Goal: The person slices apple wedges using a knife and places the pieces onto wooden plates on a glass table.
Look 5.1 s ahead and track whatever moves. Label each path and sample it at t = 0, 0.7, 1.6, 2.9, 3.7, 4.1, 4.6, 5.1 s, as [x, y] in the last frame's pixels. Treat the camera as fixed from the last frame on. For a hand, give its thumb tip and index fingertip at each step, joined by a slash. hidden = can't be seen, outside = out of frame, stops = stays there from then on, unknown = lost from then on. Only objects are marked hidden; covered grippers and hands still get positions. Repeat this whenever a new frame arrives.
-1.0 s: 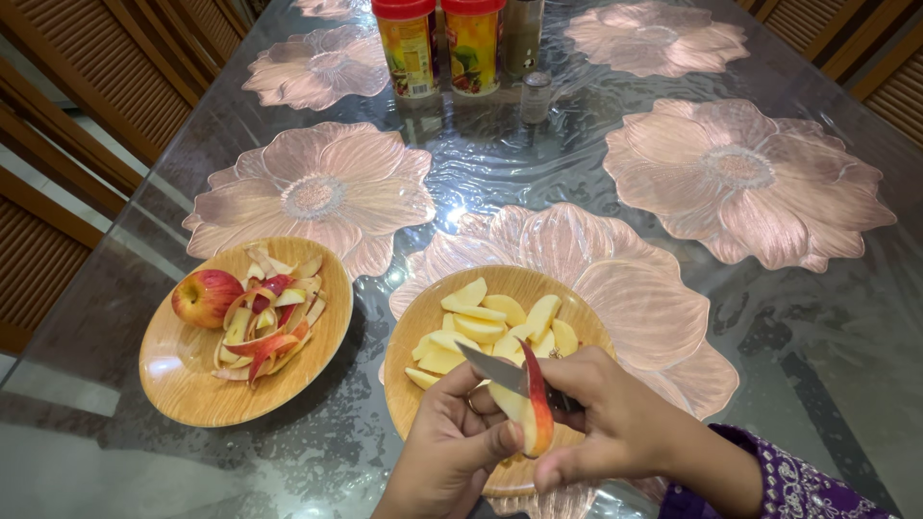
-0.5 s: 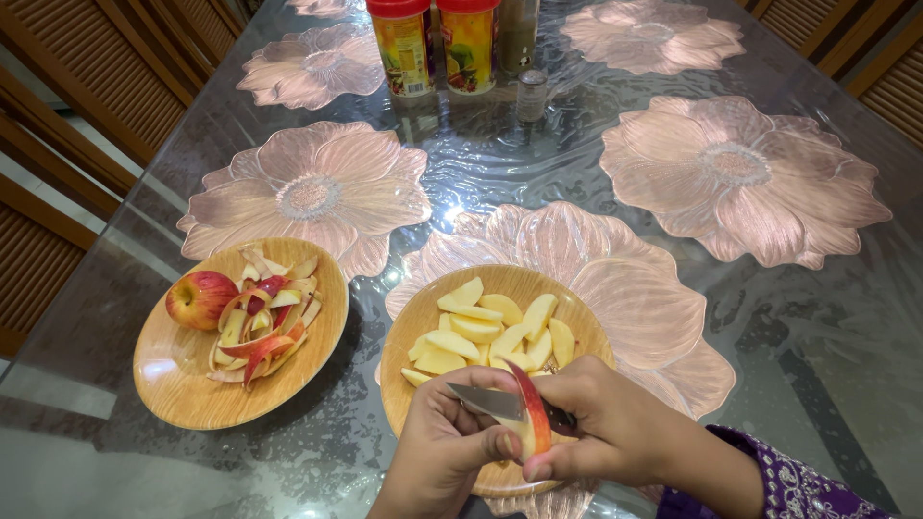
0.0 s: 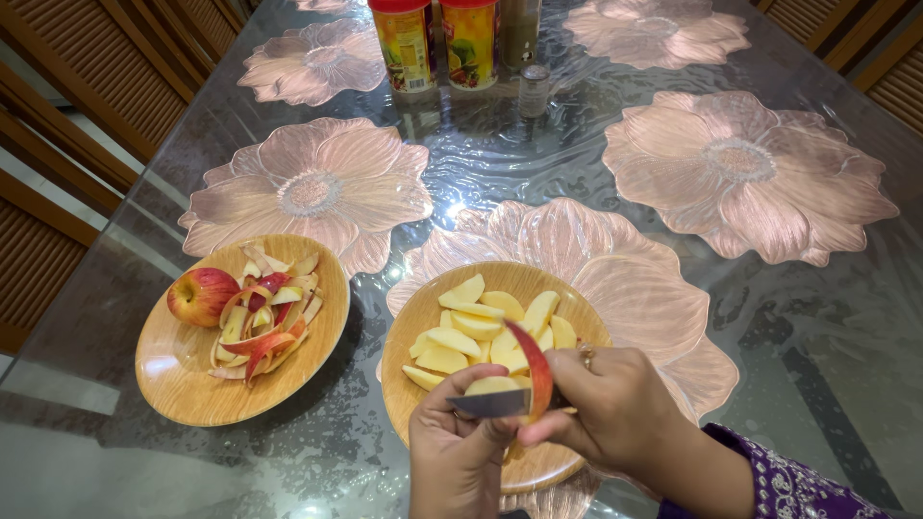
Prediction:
small knife with dark handle: [516, 402] [497, 420] [521, 344] [513, 393] [510, 426] [502, 411] [527, 391] [517, 412]
strip of red apple peel: [537, 369] [515, 395] [266, 341] stops
red-skinned apple wedge: hidden hidden hidden [508, 454] [514, 456] [512, 430] [534, 432] [538, 441]
left hand: [516, 415]/[503, 375] [504, 399]/[501, 352] [529, 447]/[512, 403] [498, 436]/[511, 421] [505, 445]/[520, 422] [502, 421]/[511, 402] [509, 452]/[522, 384] [511, 450]/[522, 393]
right hand: [518, 442]/[556, 388] [518, 439]/[531, 423] [534, 392]/[542, 352] [533, 449]/[554, 417] [541, 447]/[566, 429] [528, 444]/[553, 404] [559, 442]/[528, 405] [527, 460]/[484, 388]

